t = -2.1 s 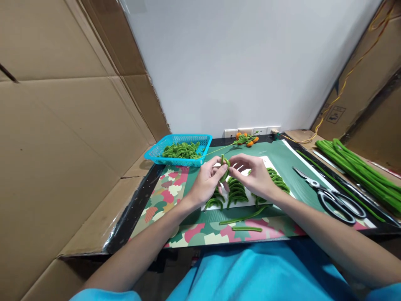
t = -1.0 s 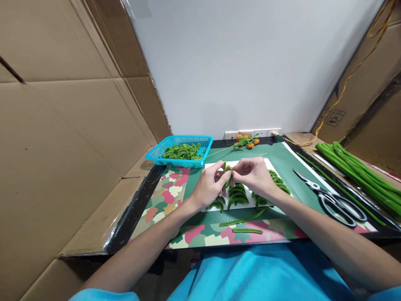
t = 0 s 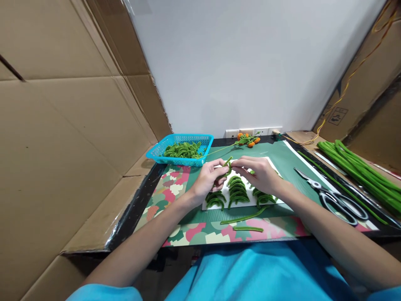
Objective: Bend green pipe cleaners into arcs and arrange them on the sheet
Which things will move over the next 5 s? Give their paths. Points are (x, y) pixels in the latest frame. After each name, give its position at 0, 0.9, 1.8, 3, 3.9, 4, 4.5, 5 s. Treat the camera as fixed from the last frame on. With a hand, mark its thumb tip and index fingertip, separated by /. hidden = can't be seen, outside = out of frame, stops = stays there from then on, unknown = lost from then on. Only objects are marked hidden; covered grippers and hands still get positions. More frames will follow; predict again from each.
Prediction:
left hand: (234, 166)/(226, 171) (234, 169)/(229, 173) (233, 166)/(226, 170) (236, 170)/(233, 176) (233, 164)/(229, 168) stops
right hand: (235, 168)/(229, 170) (235, 169)/(231, 175) (235, 164)/(235, 170) (236, 163)/(235, 167) (236, 163)/(230, 163) (236, 163)/(230, 162) (236, 164)/(233, 166) (234, 166)/(232, 171)

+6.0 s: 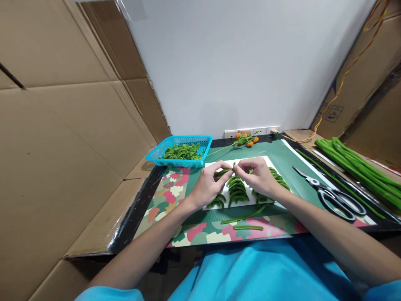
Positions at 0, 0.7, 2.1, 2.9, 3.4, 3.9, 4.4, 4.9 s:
left hand: (235, 172)/(232, 172) (233, 173)/(233, 175) (231, 167)/(228, 170) (233, 171)/(226, 178) (235, 172)/(229, 177) (235, 171)/(231, 178) (236, 173)/(232, 178) (233, 170)/(229, 176)
right hand: (233, 167)/(242, 180) (232, 168)/(237, 177) (232, 172)/(233, 176) (237, 173)/(231, 172) (235, 171)/(232, 174) (233, 171)/(236, 178) (232, 166)/(242, 179) (232, 169)/(229, 168)

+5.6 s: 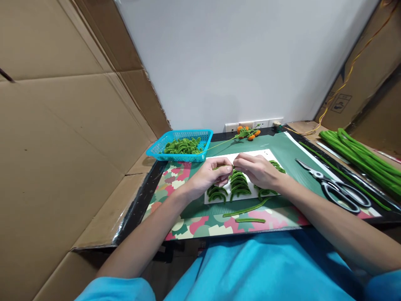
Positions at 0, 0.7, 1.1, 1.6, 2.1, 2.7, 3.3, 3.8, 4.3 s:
left hand: (237, 168)/(229, 174) (238, 170)/(231, 176) (235, 170)/(232, 174) (232, 165)/(232, 170) (238, 165)/(234, 174) (235, 164)/(233, 168) (231, 158)/(231, 165) (236, 165)/(231, 170) (230, 165)/(231, 166)
right hand: (237, 166)/(235, 170) (238, 168)/(240, 175) (233, 165)/(244, 175) (231, 161)/(243, 170) (235, 165)/(239, 173) (234, 162)/(242, 170) (233, 159)/(239, 169) (236, 165)/(240, 173) (231, 161)/(238, 171)

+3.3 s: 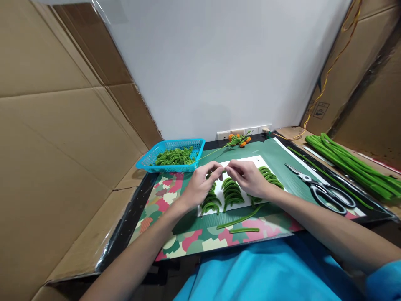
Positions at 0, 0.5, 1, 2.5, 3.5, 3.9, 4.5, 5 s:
green pipe cleaner leaf: (214, 172) (214, 177) (213, 176) (213, 177) (218, 170) (224, 171) (219, 172) (225, 165)
left hand: (223, 169)/(224, 175) (228, 175)/(224, 181) (223, 176)/(223, 176) (227, 174)/(222, 178) (224, 173)/(219, 177) (223, 173)/(223, 176) (212, 167)/(213, 173) (219, 167)/(218, 175)
right hand: (225, 169)/(232, 179) (229, 175)/(233, 183) (223, 172)/(231, 181) (227, 174)/(232, 182) (226, 165)/(234, 173) (227, 166)/(234, 174) (227, 173)/(229, 178) (230, 159)/(232, 161)

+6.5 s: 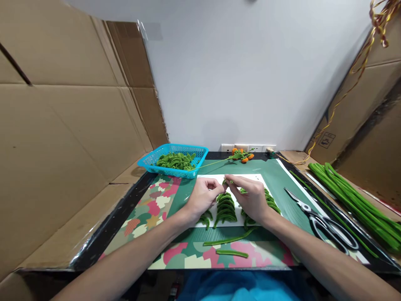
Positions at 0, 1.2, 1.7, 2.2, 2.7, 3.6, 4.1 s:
green pipe cleaner leaf: (226, 184) (225, 179) (225, 182) (225, 179) (228, 176) (231, 179) (245, 182)
left hand: (231, 185)/(221, 195) (229, 181)/(217, 190) (231, 184)/(217, 192) (226, 181)/(215, 189) (228, 182)/(222, 186) (224, 185)/(223, 190) (223, 185)/(224, 191)
right hand: (228, 183)/(222, 179) (227, 176)/(222, 166) (231, 180)/(221, 174) (231, 180)/(223, 178) (233, 178)/(230, 177) (237, 179)/(234, 180) (249, 182)/(244, 183)

